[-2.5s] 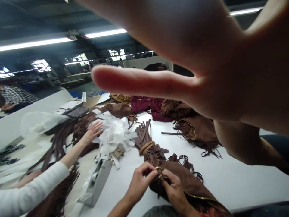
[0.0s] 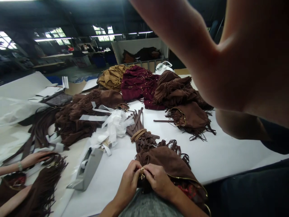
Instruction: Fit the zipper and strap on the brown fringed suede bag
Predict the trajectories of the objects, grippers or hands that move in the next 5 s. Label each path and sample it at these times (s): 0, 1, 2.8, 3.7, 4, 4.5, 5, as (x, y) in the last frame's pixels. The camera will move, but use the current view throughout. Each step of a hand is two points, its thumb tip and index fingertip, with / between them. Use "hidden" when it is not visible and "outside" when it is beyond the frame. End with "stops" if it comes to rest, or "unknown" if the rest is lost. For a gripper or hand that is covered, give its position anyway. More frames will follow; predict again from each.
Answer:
brown fringed suede bag: (167, 170) (165, 167) (159, 166) (162, 168) (161, 166) stops
left hand: (142, 168)/(142, 173) (146, 170)/(147, 170) (145, 179)/(145, 180) (145, 182)/(144, 184) (145, 184)/(145, 178) (146, 181)/(148, 176) (144, 176)/(145, 179)
right hand: (144, 171)/(142, 177) (148, 164)/(147, 169) (147, 175)/(141, 175) (144, 190)/(143, 184) (146, 184)/(144, 181) (148, 170)/(147, 177) (148, 176)/(147, 180)

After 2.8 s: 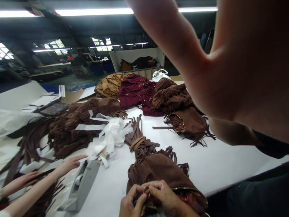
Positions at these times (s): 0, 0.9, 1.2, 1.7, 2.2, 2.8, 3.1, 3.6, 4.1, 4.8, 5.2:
brown fringed suede bag: (160, 178) (163, 180) (162, 178) (161, 177) (161, 177) (162, 180) (162, 178) (160, 174) (162, 176) (166, 184) (164, 180)
left hand: (146, 194)/(146, 196) (146, 198)/(145, 200) (146, 200)/(145, 192) (147, 196)/(149, 190) (145, 191)/(146, 195) (143, 197)/(145, 204) (144, 190)/(142, 193) (143, 192)/(147, 187) (141, 185)/(142, 187) (139, 203)/(136, 214) (139, 201)/(137, 206)
right hand: (148, 189)/(141, 189) (145, 208)/(144, 200) (147, 200)/(144, 197) (149, 184)/(148, 191) (149, 190)/(148, 195) (147, 196)/(146, 204) (148, 195)/(143, 197) (145, 190)/(145, 195) (140, 198)/(139, 199) (141, 202)/(138, 212) (139, 207)/(139, 213)

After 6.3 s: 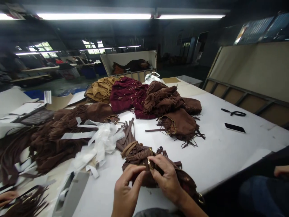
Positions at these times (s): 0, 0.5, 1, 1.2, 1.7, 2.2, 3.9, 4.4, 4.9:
brown fringed suede bag: (158, 172) (155, 175) (162, 174) (158, 175) (155, 168) (157, 164) (136, 168) (149, 180) (149, 183)
left hand: (145, 174)/(146, 170) (150, 165)/(154, 168) (149, 171)/(153, 174) (145, 167)/(149, 169) (142, 153)/(143, 153) (147, 146)/(150, 148) (116, 184)/(119, 182) (114, 195)/(114, 198) (117, 197)/(114, 201)
right hand: (151, 172)/(146, 164) (157, 171)/(148, 169) (153, 173)/(147, 171) (152, 168)/(146, 169) (151, 156)/(148, 158) (152, 155)/(149, 157) unknown

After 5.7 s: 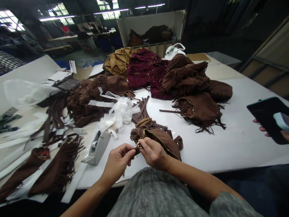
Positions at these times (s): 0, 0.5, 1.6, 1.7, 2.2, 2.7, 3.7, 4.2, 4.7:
brown fringed suede bag: (158, 145) (158, 140) (159, 147) (158, 147) (160, 146) (160, 150) (155, 146) (151, 131) (156, 140)
dark brown bag strap: (124, 166) (132, 142) (119, 173) (116, 176) (123, 156) (122, 157) (121, 161) (114, 130) (104, 131)
left hand: (136, 150)/(135, 154) (134, 141)/(135, 143) (135, 151)/(131, 155) (136, 153)/(130, 155) (134, 152)/(139, 145) (120, 147)/(135, 141) (137, 129)/(141, 130) (144, 101)/(140, 108) (141, 120)/(139, 120)
right hand: (141, 150)/(137, 140) (141, 144)/(137, 136) (136, 151)/(135, 150) (137, 154)/(136, 155) (139, 151)/(136, 143) (141, 151)/(141, 157) (141, 134)/(144, 124) (148, 104)/(144, 106) (144, 114)/(146, 121)

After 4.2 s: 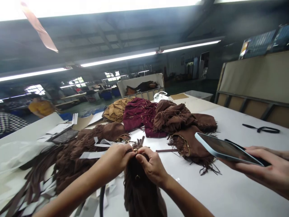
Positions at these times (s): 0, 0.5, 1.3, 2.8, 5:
brown fringed suede bag: (142, 187) (148, 200) outside outside outside
dark brown bag strap: (103, 194) (92, 198) hidden outside outside
left hand: (134, 151)/(130, 160) (131, 174)/(130, 175) outside outside outside
right hand: (137, 154)/(135, 155) (134, 166)/(137, 174) (132, 200)/outside outside outside

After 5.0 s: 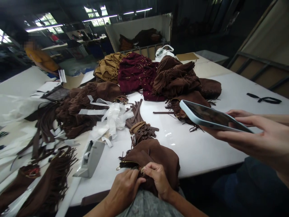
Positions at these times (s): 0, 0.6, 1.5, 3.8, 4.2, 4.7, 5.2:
brown fringed suede bag: (154, 163) (152, 161) (158, 164) (140, 165) (143, 161) (143, 160) (139, 157)
dark brown bag strap: (97, 197) (105, 177) (114, 154) (63, 143) (129, 153) (126, 156) (123, 150)
left hand: (142, 177)/(138, 181) (134, 176)/(134, 182) (141, 182)/(135, 178) (65, 149)/(79, 141) (125, 161)/(128, 154) (132, 162)/(133, 163) (129, 158)/(129, 155)
right hand: (146, 167)/(141, 178) (136, 191)/(133, 181) (224, 138)/(225, 118) (140, 126)/(138, 116) (138, 168)/(131, 151) (136, 182)/(132, 168) (127, 167)/(123, 156)

